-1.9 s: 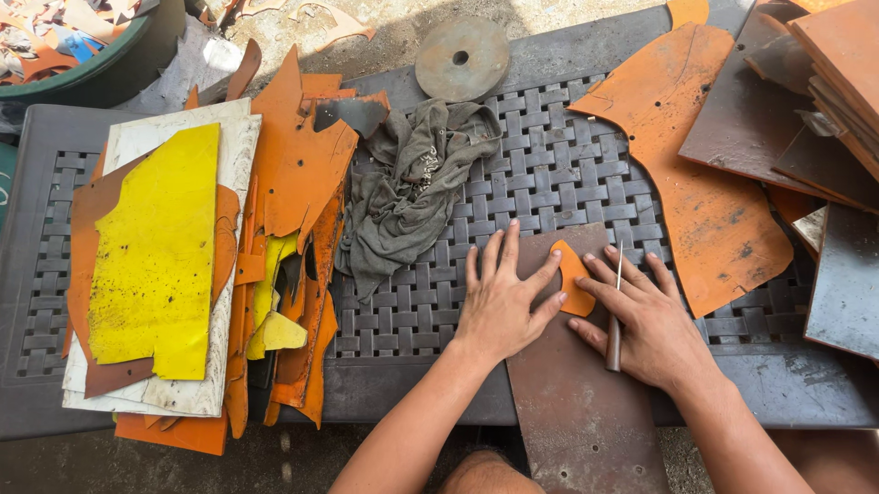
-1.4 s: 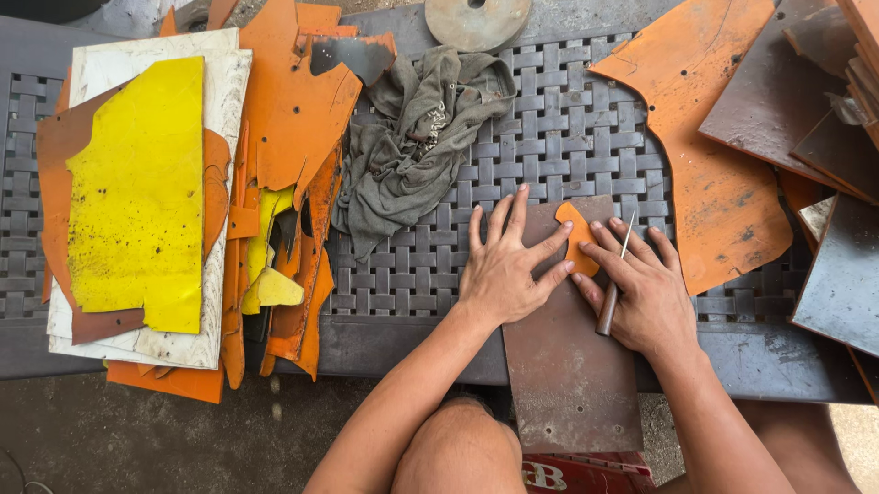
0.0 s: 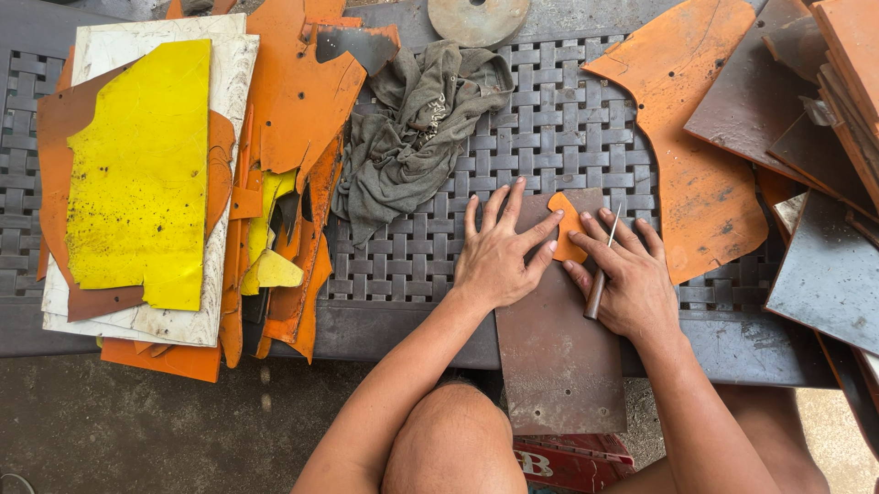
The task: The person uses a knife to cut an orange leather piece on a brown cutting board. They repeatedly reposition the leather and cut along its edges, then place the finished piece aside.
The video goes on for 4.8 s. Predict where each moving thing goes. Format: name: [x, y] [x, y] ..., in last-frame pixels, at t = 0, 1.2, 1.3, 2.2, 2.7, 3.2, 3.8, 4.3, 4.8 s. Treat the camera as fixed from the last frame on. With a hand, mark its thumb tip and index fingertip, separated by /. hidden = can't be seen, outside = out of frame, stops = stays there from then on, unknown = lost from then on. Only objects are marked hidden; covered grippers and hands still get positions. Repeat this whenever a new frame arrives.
small curved orange piece: [567, 228] [571, 217] [574, 214] [576, 222] [581, 219] [580, 219] [585, 254] [590, 253] [561, 192]
pointed knife tool with brown handle: [602, 270] [605, 265] [608, 262] [641, 170] [631, 181] [613, 288] [624, 302] [611, 303] [745, 263]
left hand: [554, 245]/[561, 216] [555, 244]/[567, 213] [558, 242]/[562, 216] [558, 243]/[559, 229] [558, 248]/[553, 253] [565, 240]/[555, 237] [580, 224]/[580, 226] [580, 232]/[581, 228] [592, 228]/[596, 233]
right hand: [564, 267]/[575, 234] [569, 262]/[579, 228] [575, 263]/[582, 228] [608, 150]/[590, 179] [593, 164]/[592, 190] [600, 245]/[609, 266] [597, 261]/[579, 273] [575, 264]/[582, 283] [693, 199]/[691, 225]

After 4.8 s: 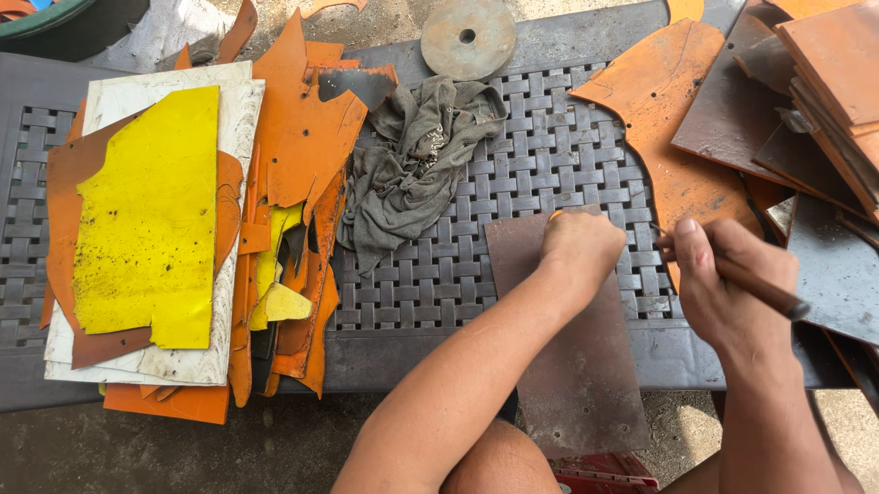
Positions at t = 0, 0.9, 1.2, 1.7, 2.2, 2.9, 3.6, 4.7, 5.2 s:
small curved orange piece: [556, 217] [563, 269] [565, 264] [567, 253] [561, 252] [517, 310] [544, 337] [538, 304] [537, 296]
pointed knife tool with brown handle: [739, 277] [555, 209] [539, 210] [560, 162] [582, 148] [653, 362] [603, 370] [578, 334] [573, 331]
brown rectangular cutting board: [566, 333] [566, 333] [566, 333] [566, 333] [566, 333] [569, 333] [553, 328] [578, 298] [575, 295]
left hand: [588, 250]/[592, 255] [616, 297]/[606, 286] [612, 299]/[603, 286] [601, 305]/[593, 285] [588, 287]/[573, 267] [527, 348]/[496, 307] [509, 336]/[525, 329] [528, 311]/[532, 280] [535, 316]/[532, 286]
right hand: [685, 219]/[684, 243] [518, 235]/[542, 252] [520, 226]/[552, 232] [523, 181]/[540, 204] [544, 166]/[567, 194] [625, 333]/[631, 318] [576, 356]/[585, 330] [536, 348]/[547, 293] [531, 342]/[546, 285]

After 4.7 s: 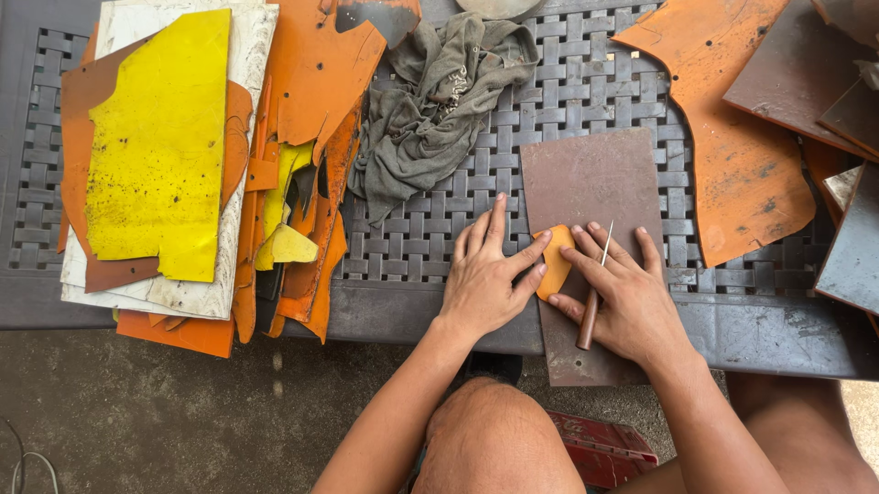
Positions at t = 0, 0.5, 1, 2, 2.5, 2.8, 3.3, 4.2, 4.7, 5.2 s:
small curved orange piece: [555, 261] [555, 252] [553, 250] [553, 251] [553, 251] [553, 251] [555, 244] [559, 239] [560, 235] [552, 231]
pointed knife tool with brown handle: [595, 294] [590, 291] [588, 288] [588, 287] [589, 288] [588, 289] [587, 286] [632, 178] [625, 283] [589, 373]
left hand: [544, 267]/[550, 236] [551, 273]/[550, 243] [549, 271]/[548, 241] [543, 267]/[549, 242] [524, 267]/[551, 238] [525, 268]/[551, 239] [542, 268]/[550, 240] [534, 277]/[543, 248] [551, 260]/[541, 267] [563, 254]/[561, 260]
right hand: [549, 306]/[566, 250] [544, 299]/[565, 242] [543, 298]/[562, 241] [542, 298]/[561, 241] [543, 299]/[564, 241] [543, 299]/[564, 242] [545, 294]/[564, 240] [586, 171]/[580, 201] [590, 243]/[590, 267] [563, 322]/[558, 309]

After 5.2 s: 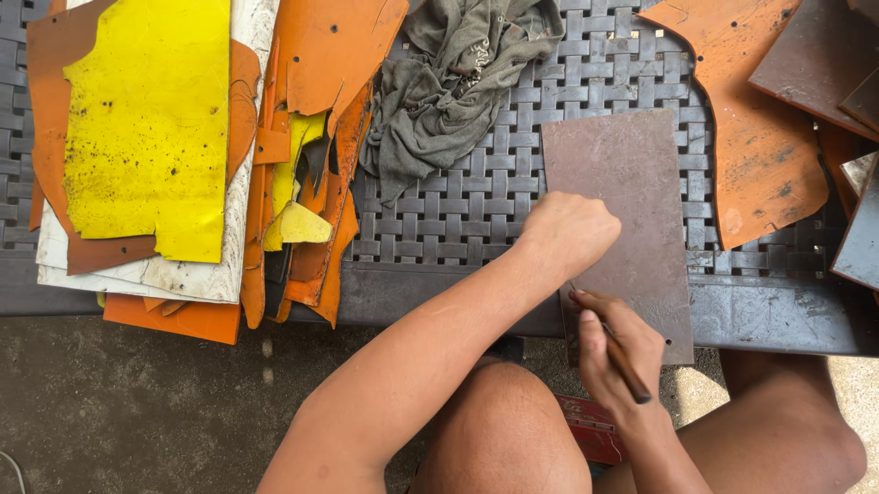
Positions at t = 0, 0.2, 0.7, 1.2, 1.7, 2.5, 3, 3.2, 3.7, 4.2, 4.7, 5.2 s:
small curved orange piece: [573, 213] [570, 211] [562, 207] [566, 226] [573, 259] [575, 259] [575, 246] [580, 246] [573, 242] [589, 240] [586, 285] [592, 250]
pointed knife tool with brown handle: [618, 357] [587, 352] [580, 342] [797, 247] [582, 184] [577, 192] [591, 173] [618, 144] [606, 141] [814, 288] [693, 326] [647, 311]
left hand: [583, 236]/[581, 243] [596, 233]/[598, 236] [597, 250]/[605, 244] [598, 261]/[590, 246] [613, 285]/[601, 268] [610, 282]/[599, 265] [603, 280]/[592, 264] [593, 262]/[583, 245] [587, 260]/[576, 249] [596, 304]/[582, 270] [544, 268]/[554, 249] [582, 280]/[588, 240]
right hand: [592, 306]/[584, 292] [564, 311]/[567, 295] [560, 309]/[567, 291] [775, 213]/[735, 211] [538, 211]/[555, 234] [539, 219]/[563, 234] [545, 189]/[574, 196] [573, 152]/[574, 179] [560, 160]/[570, 183] [761, 237]/[749, 236] [676, 282]/[676, 274] [600, 308]/[624, 262]

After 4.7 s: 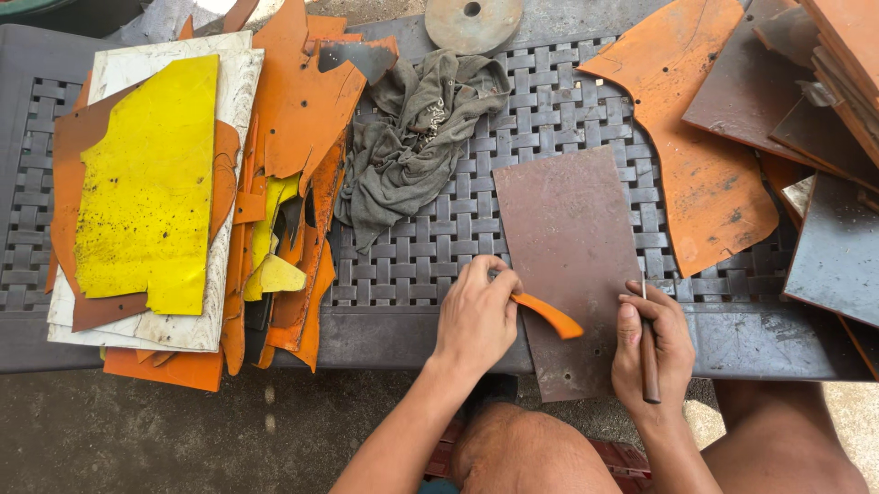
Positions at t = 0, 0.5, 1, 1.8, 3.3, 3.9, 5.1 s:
small curved orange piece: [548, 314] [549, 281] [568, 263] [565, 260] [566, 261] [565, 260] [575, 255]
pointed knife tool with brown handle: [647, 349] [604, 336] [599, 316] [596, 313] [598, 312] [598, 313] [652, 217]
left hand: [507, 301]/[515, 282] [541, 309]/[545, 271] [559, 285]/[560, 249] [555, 285]/[557, 253] [532, 277]/[560, 249] [532, 277]/[559, 249] [555, 280]/[550, 280]
right hand: [626, 306]/[627, 299] [560, 336]/[579, 290] [565, 303]/[574, 274] [561, 302]/[572, 272] [562, 301]/[573, 274] [562, 301]/[573, 273] [618, 194]/[596, 213]

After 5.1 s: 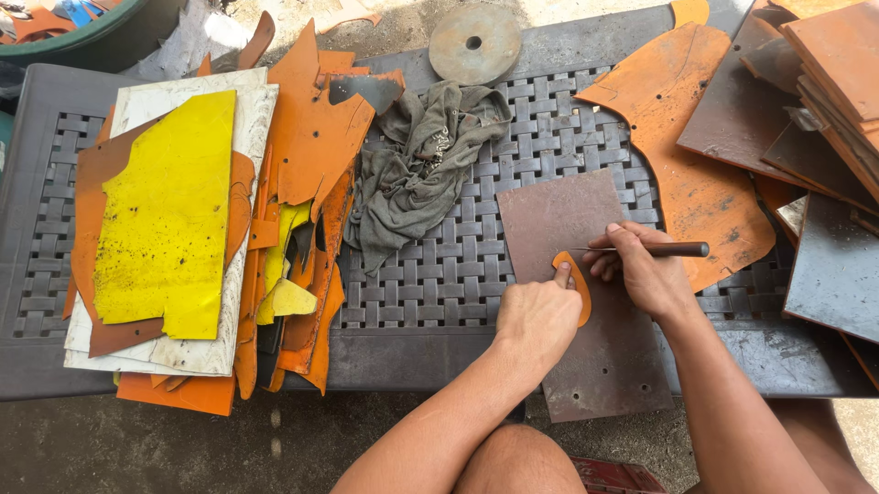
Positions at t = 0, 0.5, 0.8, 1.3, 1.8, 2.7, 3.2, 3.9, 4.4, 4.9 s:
small curved orange piece: [575, 285] [579, 284] [575, 284] [574, 284] [570, 288] [565, 296] [567, 305] [572, 306] [570, 297] [565, 295]
pointed knife tool with brown handle: [648, 248] [641, 248] [644, 283] [673, 383] [607, 387] [615, 227] [555, 242] [541, 249] [565, 198] [592, 195]
left hand: [557, 310]/[553, 310] [556, 310]/[553, 311] [561, 303]/[554, 306] [560, 296]/[555, 291] [580, 292]/[581, 294] [618, 331]/[607, 311] [615, 342]/[603, 324] [609, 338]/[596, 322] [595, 321]/[582, 303] [583, 327]/[580, 300]
right hand: [615, 227]/[594, 245] [603, 229]/[588, 250] [606, 258]/[598, 278] [639, 331]/[611, 335] [569, 346]/[571, 345] [552, 231]/[560, 257] [516, 261]/[547, 289] [503, 253]/[539, 255] [532, 220]/[554, 242] [553, 205]/[571, 233]

